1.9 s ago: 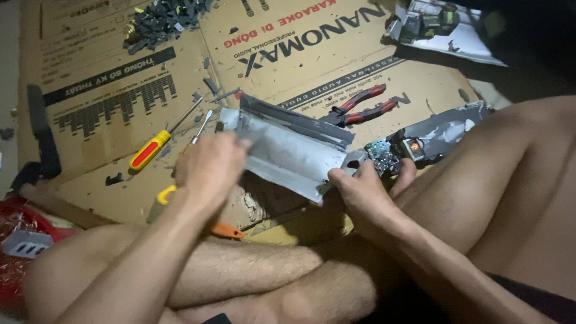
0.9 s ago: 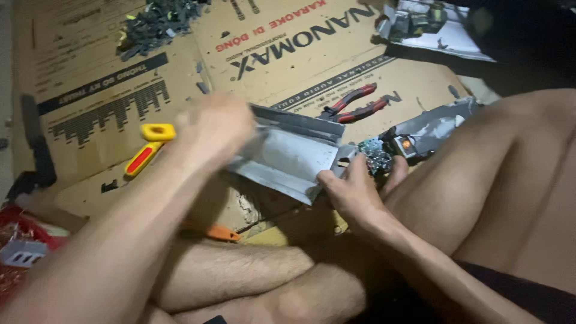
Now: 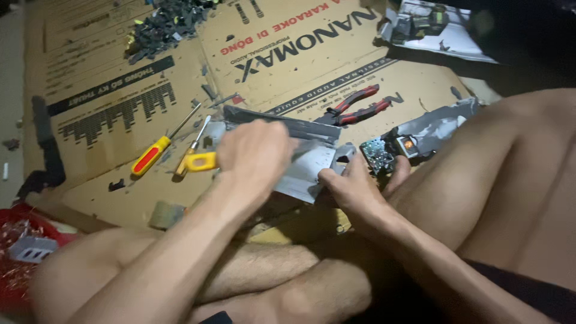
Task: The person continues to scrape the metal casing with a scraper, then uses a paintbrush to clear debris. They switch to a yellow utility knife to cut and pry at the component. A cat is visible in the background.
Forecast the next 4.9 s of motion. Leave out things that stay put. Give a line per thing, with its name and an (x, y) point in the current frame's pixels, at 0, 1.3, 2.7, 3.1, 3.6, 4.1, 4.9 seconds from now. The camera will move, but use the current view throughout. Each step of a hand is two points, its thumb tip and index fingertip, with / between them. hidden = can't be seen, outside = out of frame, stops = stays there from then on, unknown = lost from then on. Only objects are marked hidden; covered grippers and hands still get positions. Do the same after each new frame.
silver metal casing: (279, 155) (268, 173) (277, 154) (287, 147) (288, 145) (258, 171) (254, 174)
yellow-handled knife: (252, 154) (172, 205) (195, 197) (200, 192) (224, 184) (231, 170) (238, 145)
left hand: (291, 149)/(277, 156) (198, 181)/(195, 187) (224, 182)/(226, 180) (229, 174)/(232, 175) (256, 167)/(257, 176) (268, 152)/(262, 158) (270, 148)/(260, 152)
right hand: (321, 174)/(337, 173) (307, 183)/(317, 182) (305, 155)/(315, 142) (288, 179)/(294, 176) (304, 143)/(312, 130) (280, 187)/(286, 176) (281, 184)/(281, 193)

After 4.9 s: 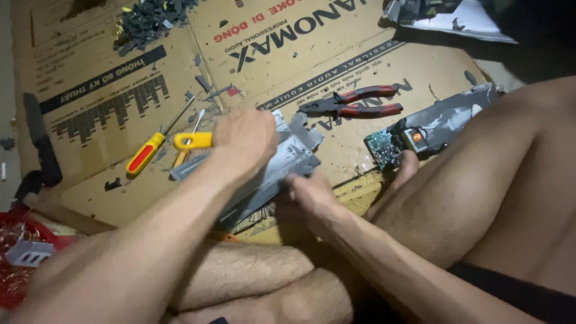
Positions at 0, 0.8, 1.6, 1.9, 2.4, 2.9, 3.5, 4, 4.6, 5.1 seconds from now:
yellow-handled knife: (234, 140) (233, 175) (230, 171) (226, 168) (232, 172) (227, 175) (235, 179) (227, 179) (231, 173) (231, 175)
left hand: (268, 142)/(258, 146) (271, 161)/(263, 172) (271, 157)/(260, 168) (265, 155)/(253, 167) (271, 159)/(257, 171) (267, 161)/(256, 170) (272, 165)/(260, 176) (264, 158)/(252, 170) (272, 157)/(258, 167) (268, 164)/(258, 172)
right hand: (280, 180)/(281, 189) (294, 165)/(303, 161) (292, 166)/(303, 161) (295, 163)/(304, 162) (293, 164)/(303, 161) (291, 168)/(300, 163) (290, 165)/(301, 162) (292, 167)/(300, 163) (288, 167)/(299, 162) (286, 164)/(299, 162)

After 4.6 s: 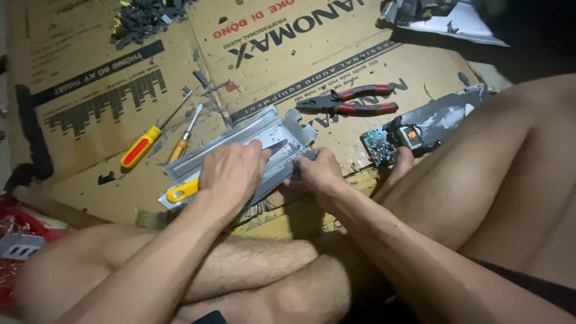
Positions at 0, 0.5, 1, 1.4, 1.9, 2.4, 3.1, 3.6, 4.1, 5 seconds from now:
yellow-handled knife: (227, 169) (227, 171) (228, 175) (228, 172) (224, 166) (231, 178) (225, 181) (242, 181) (245, 186) (246, 189)
left hand: (268, 154)/(254, 164) (264, 161)/(254, 169) (265, 159)/(256, 168) (269, 159)/(256, 165) (265, 154)/(252, 163) (271, 163)/(258, 172) (261, 158)/(250, 171) (281, 162)/(272, 175) (282, 164)/(272, 179) (278, 163)/(269, 175)

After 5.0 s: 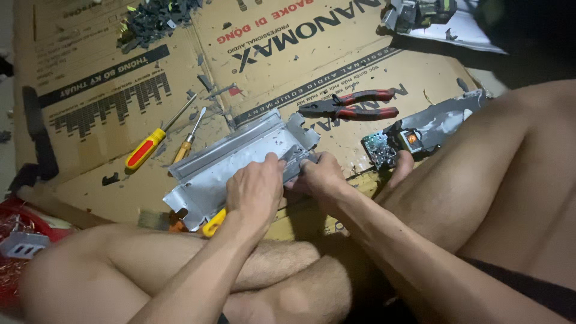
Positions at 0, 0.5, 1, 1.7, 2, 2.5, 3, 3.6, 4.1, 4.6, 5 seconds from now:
yellow-handled knife: (249, 189) (248, 185) (248, 186) (247, 181) (248, 177) (240, 170) (246, 184) (237, 163) (238, 135) (225, 154) (226, 159)
left hand: (281, 164)/(272, 175) (283, 165)/(274, 173) (285, 170)/(275, 178) (276, 151)/(270, 167) (284, 158)/(274, 166) (275, 157)/(267, 163) (281, 166)/(270, 175) (273, 149)/(268, 156) (276, 138)/(269, 143) (265, 150)/(254, 158) (264, 150)/(256, 160)

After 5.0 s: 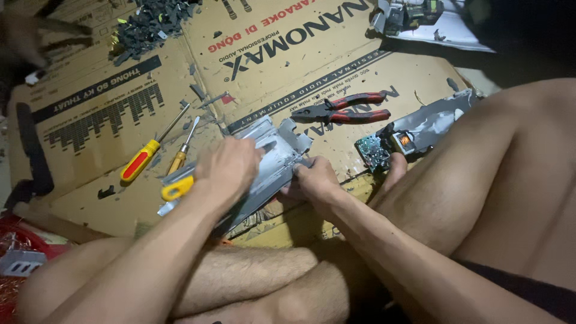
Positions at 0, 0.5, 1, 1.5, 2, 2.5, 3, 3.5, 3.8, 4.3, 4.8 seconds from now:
yellow-handled knife: (220, 168) (222, 183) (227, 186) (223, 199) (231, 199) (229, 207) (229, 207) (222, 197) (229, 196) (230, 194) (238, 197)
left hand: (258, 157)/(250, 168) (261, 157)/(254, 178) (265, 167)/(254, 171) (257, 176)/(250, 185) (268, 179)/(259, 184) (265, 184)/(259, 194) (267, 181)/(259, 193) (254, 174)/(247, 183) (266, 172)/(256, 184) (264, 166)/(254, 178) (277, 177)/(268, 184)
right hand: (282, 172)/(290, 169) (280, 168)/(292, 167) (293, 165)/(299, 164) (280, 167)/(290, 165) (277, 166)/(289, 164) (277, 167)/(289, 166) (283, 168)/(291, 167) (281, 169)/(291, 166) (285, 169)/(292, 166) stops

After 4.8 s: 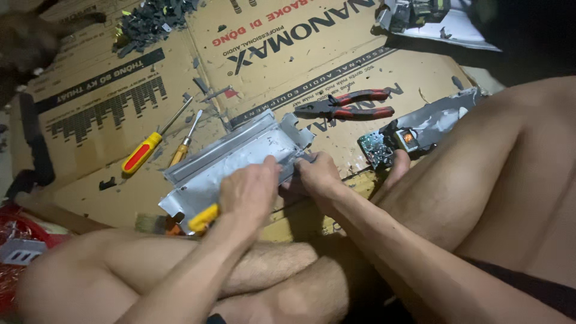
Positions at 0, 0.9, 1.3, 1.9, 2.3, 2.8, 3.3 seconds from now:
silver metal casing: (235, 169) (237, 169) (237, 168) (241, 149) (240, 150) (264, 151) (286, 162)
yellow-handled knife: (240, 192) (239, 187) (235, 182) (224, 185) (187, 182) (158, 169) (196, 151)
left hand: (280, 173)/(271, 179) (274, 174)/(268, 178) (269, 168)/(263, 171) (260, 160)/(249, 169) (213, 155)/(218, 158) (174, 148)/(179, 152) (238, 140)/(233, 149)
right hand: (292, 163)/(302, 163) (296, 162)/(304, 161) (296, 161)/(304, 161) (295, 140)/(296, 140) (270, 146)/(268, 153) (296, 135)/(296, 144) (285, 147)/(298, 139)

